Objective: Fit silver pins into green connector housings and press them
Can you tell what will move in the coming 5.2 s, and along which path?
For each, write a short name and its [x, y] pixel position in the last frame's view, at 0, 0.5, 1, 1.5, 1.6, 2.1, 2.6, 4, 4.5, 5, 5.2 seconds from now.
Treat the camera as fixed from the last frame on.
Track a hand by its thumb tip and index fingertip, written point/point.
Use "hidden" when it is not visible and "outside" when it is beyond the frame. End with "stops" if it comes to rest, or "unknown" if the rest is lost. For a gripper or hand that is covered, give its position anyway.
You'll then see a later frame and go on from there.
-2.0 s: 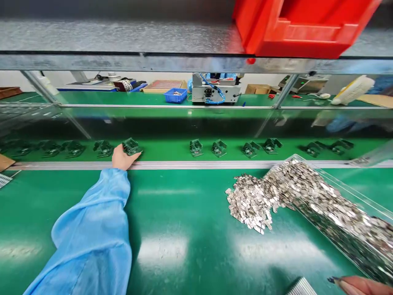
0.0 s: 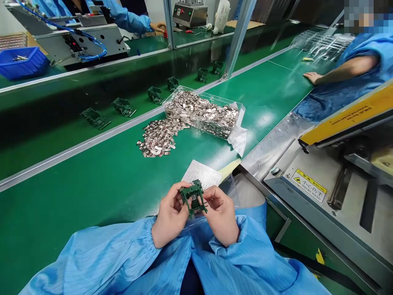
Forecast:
green connector housing: [193, 198] [209, 170] [207, 171] [208, 171] [209, 173] [216, 178] [253, 213] outside hidden hidden hidden
green connector housing: hidden hidden hidden hidden hidden hidden outside [288, 197] [275, 194] [68, 133] [65, 129]
left hand: [194, 199]/[191, 188] [211, 174]/[205, 163] [209, 173]/[205, 162] [207, 175]/[205, 163] [208, 176]/[206, 164] [208, 181]/[211, 170] [247, 217]/[257, 187] [283, 210]/[293, 188] [268, 200]/[286, 187] [78, 134]/[57, 131] [73, 129]/[50, 128]
right hand: [196, 198]/[201, 202] [214, 196]/[210, 203] [211, 202]/[211, 212] [224, 182]/[219, 181] [219, 179]/[216, 178] [214, 176]/[216, 181] [275, 246]/[279, 201] unknown

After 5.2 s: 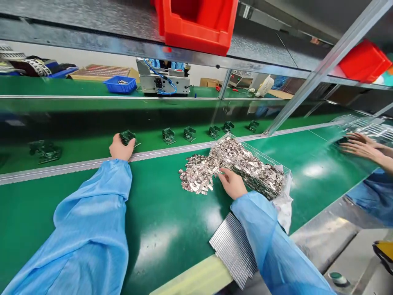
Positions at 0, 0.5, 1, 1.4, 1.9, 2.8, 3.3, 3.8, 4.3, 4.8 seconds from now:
green connector housing: [128, 138] [137, 137] stops
green connector housing: [47, 152] [47, 152] [118, 184] [209, 225] [221, 245] [221, 252] [226, 260] [245, 283] [263, 243] [264, 240]
small silver metal clip: hidden [219, 170] [222, 206] [227, 240] hidden hidden hidden hidden hidden hidden
left hand: [136, 141]/[121, 136] [55, 156]/[2, 150] unknown
right hand: [219, 175]/[218, 173] [221, 171]/[222, 173] [224, 208]/[224, 209] [234, 241]/[232, 244] [227, 251]/[226, 258] [224, 253]/[230, 257] [230, 265]/[236, 267] [250, 288]/outside [264, 278]/[250, 282] [248, 280]/[239, 294]

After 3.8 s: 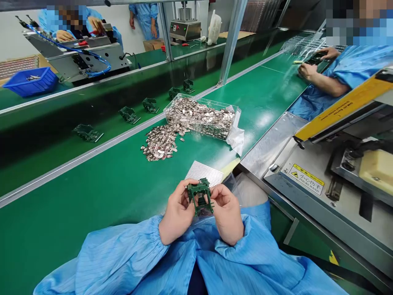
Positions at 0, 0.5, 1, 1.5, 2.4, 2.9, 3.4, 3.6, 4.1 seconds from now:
green connector housing: hidden hidden hidden hidden hidden hidden outside outside [332, 190]
green connector housing: [200, 196] [212, 167] [214, 166] [214, 167] [215, 170] [228, 182] outside outside outside
left hand: [203, 198]/[198, 184] [217, 171]/[210, 160] [219, 166]/[210, 158] [213, 169]/[211, 159] [213, 174]/[213, 163] [225, 183]/[227, 170] outside outside [324, 196]/[329, 175]
right hand: [203, 197]/[213, 200] [223, 189]/[217, 197] [214, 196]/[212, 208] [231, 181]/[224, 180] [218, 170]/[222, 174] [230, 184]/[237, 181] outside outside outside

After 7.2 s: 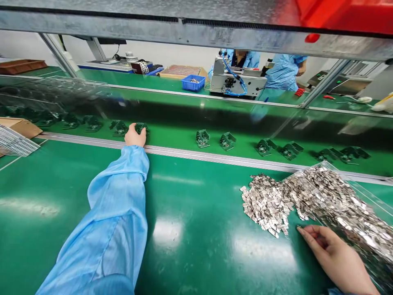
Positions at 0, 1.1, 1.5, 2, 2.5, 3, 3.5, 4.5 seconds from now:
green connector housing: [140, 129] [237, 255] outside outside outside outside outside outside
small silver metal clip: [299, 227] outside outside hidden hidden hidden hidden hidden
left hand: [146, 129]/[135, 123] [241, 280]/[243, 238] outside outside outside outside outside outside
right hand: [296, 230]/[302, 232] outside outside outside outside outside outside outside

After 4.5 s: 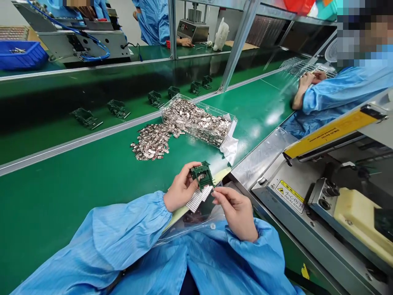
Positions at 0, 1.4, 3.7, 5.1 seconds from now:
green connector housing: hidden outside [105, 128] [83, 121]
green connector housing: [201, 175] outside hidden hidden
left hand: [201, 179]/[201, 165] [303, 233]/[324, 205] [113, 133]/[96, 124] outside
right hand: [216, 194]/[212, 192] outside [235, 176]/[232, 172] unknown

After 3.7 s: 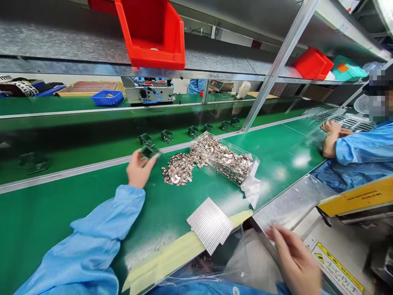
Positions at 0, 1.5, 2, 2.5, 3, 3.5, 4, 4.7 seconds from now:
green connector housing: [149, 152] [133, 143] stops
green connector housing: [35, 163] [35, 163] [29, 148] [150, 209] [191, 228] [190, 232] [190, 236] [226, 212]
left hand: [154, 157]/[145, 149] [65, 160]/[39, 156] [74, 156]/[53, 151] [164, 217]/[154, 200] [194, 240]/[190, 217] [189, 232]/[189, 220] [192, 237]/[190, 224] [219, 213]/[215, 200]

